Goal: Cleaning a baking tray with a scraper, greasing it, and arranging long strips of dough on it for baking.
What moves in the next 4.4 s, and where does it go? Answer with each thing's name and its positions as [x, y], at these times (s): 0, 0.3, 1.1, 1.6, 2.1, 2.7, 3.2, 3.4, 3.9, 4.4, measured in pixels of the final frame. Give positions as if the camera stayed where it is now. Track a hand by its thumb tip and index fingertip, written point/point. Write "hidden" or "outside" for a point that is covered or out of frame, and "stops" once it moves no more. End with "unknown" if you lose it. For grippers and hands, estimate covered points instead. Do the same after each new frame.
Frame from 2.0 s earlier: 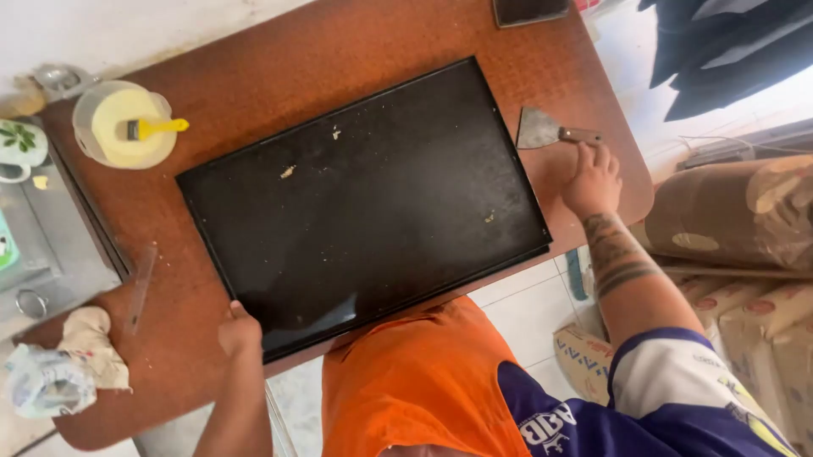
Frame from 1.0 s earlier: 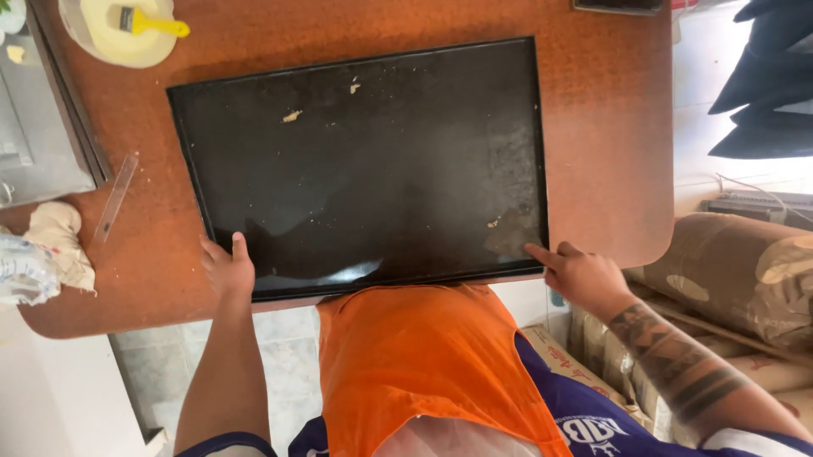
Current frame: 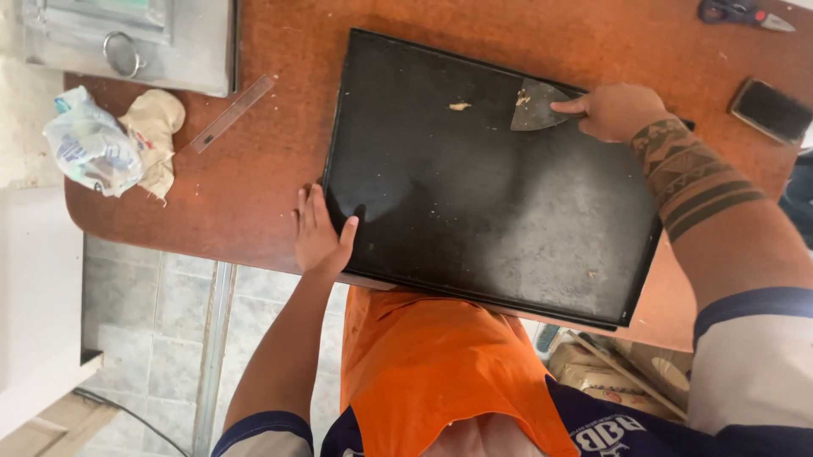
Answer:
metal scraper with wooden handle: [549, 107] [492, 92] [379, 61] [377, 64] [381, 79] [644, 175] [678, 158] [666, 142] [551, 107] [423, 67]
right hand: [590, 116]/[557, 107] [524, 106]/[501, 89] [411, 69]/[386, 56] [410, 84]/[382, 64] [416, 105]/[388, 82] [656, 213]/[649, 180] [710, 181]/[682, 161] [702, 160]/[672, 145] [582, 123]/[555, 107] [463, 70]/[434, 67]

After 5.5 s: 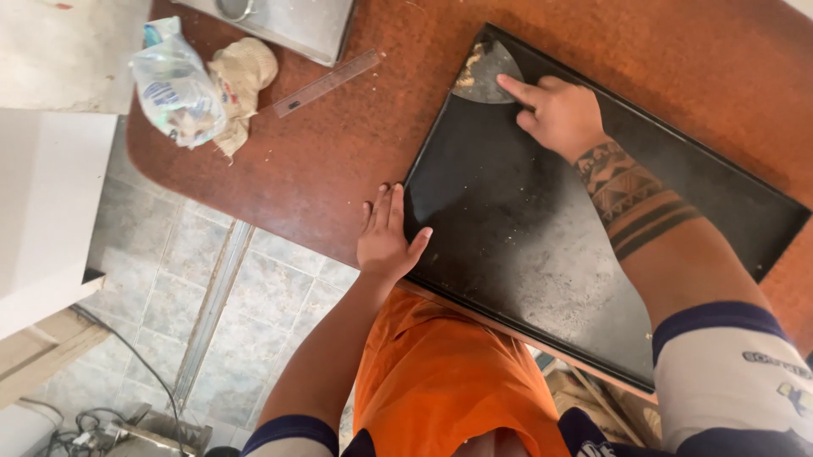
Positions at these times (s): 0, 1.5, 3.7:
metal scraper with wooden handle: [495, 77] [271, 363] outside
left hand: [427, 227]/[396, 186] [261, 445]/[265, 433] unknown
right hand: [526, 108]/[503, 78] [310, 372]/[273, 368] outside

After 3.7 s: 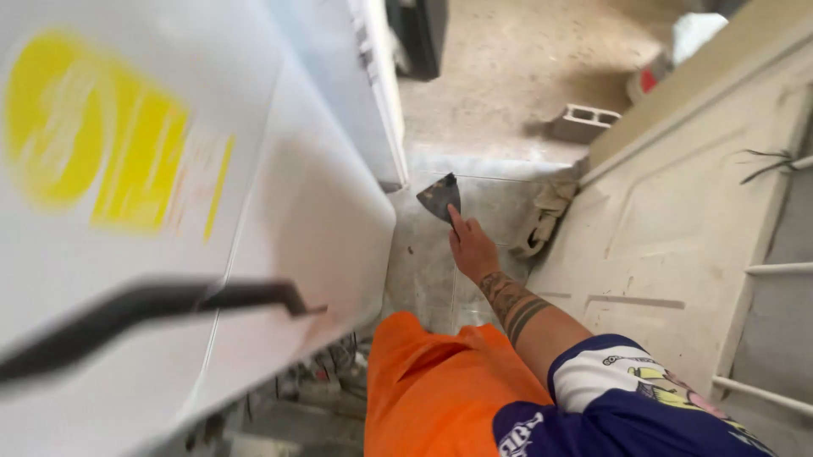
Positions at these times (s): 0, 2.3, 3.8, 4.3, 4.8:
metal scraper with wooden handle: [446, 203] [417, 139] outside outside outside
right hand: [455, 238]/[450, 212] [434, 132]/[430, 132] outside outside outside

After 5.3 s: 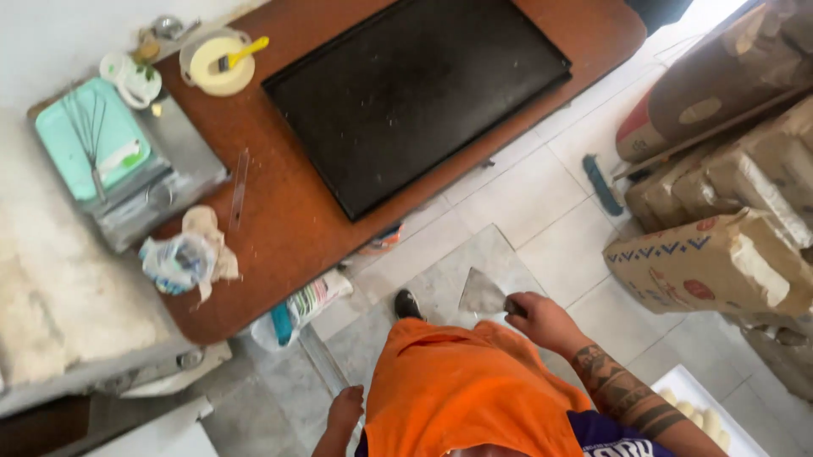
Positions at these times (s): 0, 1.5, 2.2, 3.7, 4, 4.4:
metal scraper with wooden handle: [490, 298] hidden hidden [572, 23] stops
crumpled plastic bag with butter: [177, 263] [177, 263] [189, 169] [390, 103] [388, 108] [307, 82]
left hand: [358, 400]/[365, 390] [264, 287]/[271, 302] [172, 184]/[167, 194] [371, 187]/[369, 193] [346, 214]/[345, 219] [348, 223]/[359, 242]
right hand: [512, 319]/[514, 314] [509, 19]/outside [240, 130]/[220, 135] [378, 118]/[385, 107] [369, 122]/[376, 110] [297, 95]/[298, 98]

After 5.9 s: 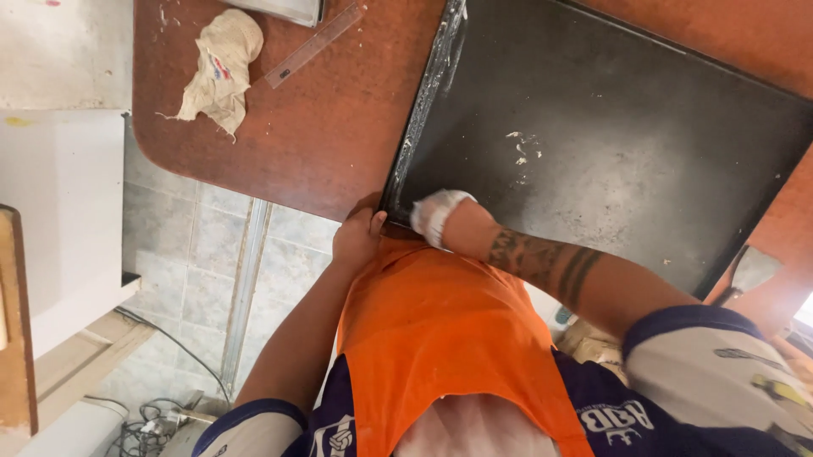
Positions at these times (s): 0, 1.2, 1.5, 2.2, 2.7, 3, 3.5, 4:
crumpled plastic bag with butter: [440, 215] [536, 18] [710, 78] [774, 106] outside outside [731, 261] [662, 309]
left hand: [384, 211]/[375, 225] [408, 157]/[395, 130] [410, 156]/[397, 129] [417, 156]/[404, 136] [417, 157]/[406, 138] [415, 157]/[403, 140] [404, 156]/[394, 141] [399, 155]/[390, 142]
right hand: [422, 217]/[433, 237] [515, 5]/outside [690, 66]/[680, 73] [759, 94]/[747, 105] outside/[790, 127] [794, 147]/[777, 149] [729, 240]/[719, 257] [655, 303]/[652, 309]

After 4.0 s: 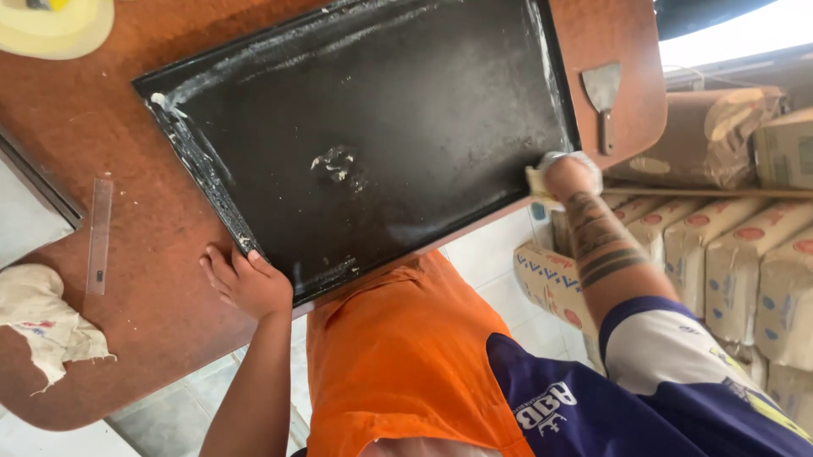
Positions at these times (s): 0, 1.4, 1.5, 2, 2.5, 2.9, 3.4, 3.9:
crumpled plastic bag with butter: [564, 175] [408, 229] [472, 205] [553, 85] [556, 83] [516, 79] [486, 6] [452, 8]
right hand: [554, 175]/[559, 181] [392, 224]/[400, 217] [453, 198]/[464, 191] [533, 77]/[536, 86] [539, 83]/[543, 60] [504, 82]/[496, 79] outside outside/[446, 7]

